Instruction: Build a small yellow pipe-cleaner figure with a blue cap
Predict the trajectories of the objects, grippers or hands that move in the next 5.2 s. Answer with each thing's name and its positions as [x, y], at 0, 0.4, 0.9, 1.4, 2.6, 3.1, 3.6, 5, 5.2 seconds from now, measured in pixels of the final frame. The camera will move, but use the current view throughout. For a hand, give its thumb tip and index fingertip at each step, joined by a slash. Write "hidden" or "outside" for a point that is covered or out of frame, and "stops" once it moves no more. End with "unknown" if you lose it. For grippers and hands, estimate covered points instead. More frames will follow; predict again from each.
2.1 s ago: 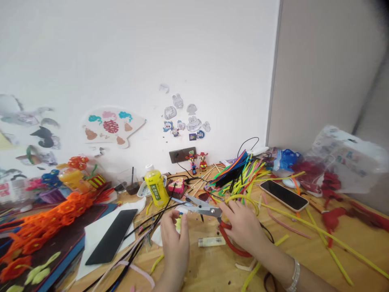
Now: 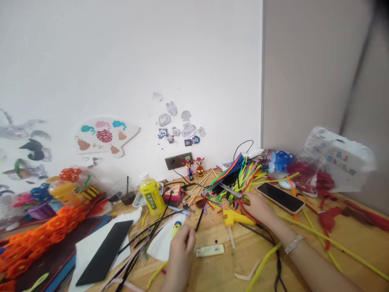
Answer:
white lighter: [210, 251] [210, 251] [210, 251] [210, 251] [210, 251] [217, 250] [219, 251] [210, 237] [210, 236]
tiny black pipe-cleaner piece: hidden hidden hidden [211, 228] hidden [218, 241] stops
left hand: [175, 233]/[173, 246] [189, 238]/[190, 255] [191, 236]/[193, 244] [190, 236]/[190, 241] [191, 258]/[194, 253] [194, 256]/[199, 248] [193, 254]/[199, 250] [195, 254]/[198, 259] [193, 252]/[195, 253]

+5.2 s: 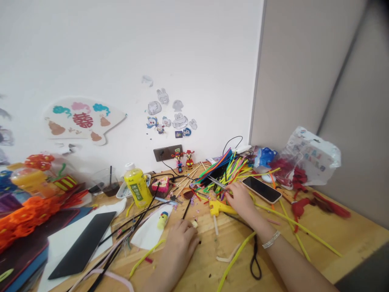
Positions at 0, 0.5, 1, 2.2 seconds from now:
white lighter: [194, 225] [190, 228] [189, 224] [186, 227]
yellow hot glue gun: [219, 208] [213, 208] [203, 207] [195, 193]
left hand: [177, 239]/[180, 240] [168, 234]/[170, 230] [166, 236]/[172, 230] [163, 241]/[173, 233]
right hand: [210, 195]/[207, 194] [203, 201]/[200, 199] [205, 213]/[198, 207] [209, 213]/[201, 203]

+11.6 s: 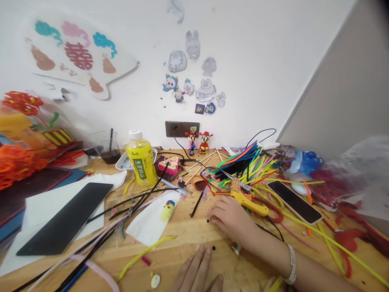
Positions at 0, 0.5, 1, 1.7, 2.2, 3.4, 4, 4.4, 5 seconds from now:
yellow figure with blue cap: [168, 210] [168, 210] [168, 210] [168, 210] [168, 210] [198, 226] [199, 229] [208, 238] [208, 237]
tiny black pipe-cleaner piece: [208, 221] [208, 221] [218, 235] [218, 245] [219, 245] [219, 244] hidden hidden [214, 244]
right hand: [193, 219]/[191, 221] [195, 215]/[194, 218] [198, 236]/[198, 237] [204, 248]/[202, 245] [209, 231]/[208, 237] [199, 249]/[200, 246] [193, 248]/[195, 250] [193, 250]/[192, 253] [192, 248]/[195, 250]

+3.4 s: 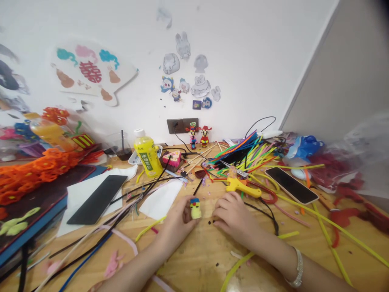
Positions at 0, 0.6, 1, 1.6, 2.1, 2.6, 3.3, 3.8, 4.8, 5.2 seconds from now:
white lighter: hidden hidden hidden hidden hidden [227, 221] [222, 223] [220, 231] stops
yellow figure with blue cap: [195, 208] [196, 211] [204, 217] [203, 217] [198, 211] [191, 207] [187, 204] [183, 203] stops
tiny black pipe-cleaner piece: [213, 222] hidden hidden [205, 220] [208, 221] [212, 221] stops
left hand: [178, 221]/[179, 203] [178, 221]/[181, 204] [181, 231]/[187, 211] [180, 230]/[186, 210] [174, 224]/[179, 204] [171, 220]/[175, 202] [170, 217]/[172, 200] stops
right hand: [195, 226]/[196, 224] [190, 225]/[191, 226] [187, 224]/[186, 226] [186, 222]/[189, 224] [189, 225]/[192, 227] [209, 238]/[204, 227] [205, 233]/[204, 227] [202, 241]/[207, 238] stops

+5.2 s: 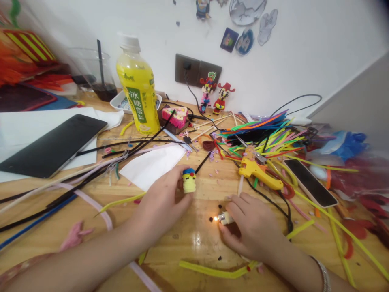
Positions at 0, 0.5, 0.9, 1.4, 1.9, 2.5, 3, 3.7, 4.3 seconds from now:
white lighter: [226, 218] [226, 218] [226, 218] [232, 215] [234, 210] [233, 214] [230, 220] [226, 220] [226, 219]
left hand: [169, 193]/[175, 174] [170, 194]/[174, 174] [169, 194]/[174, 174] [168, 194]/[173, 171] [190, 218]/[195, 222] [189, 217]/[194, 221] [189, 218]/[194, 223] [189, 218]/[191, 222] [178, 198]/[185, 199]
right hand: [204, 224]/[209, 221] [203, 224]/[208, 221] [203, 224]/[208, 220] [206, 219]/[213, 215] [209, 213]/[215, 212] [207, 216]/[215, 216] [205, 223]/[212, 221] [202, 225]/[209, 220] [205, 223]/[207, 217]

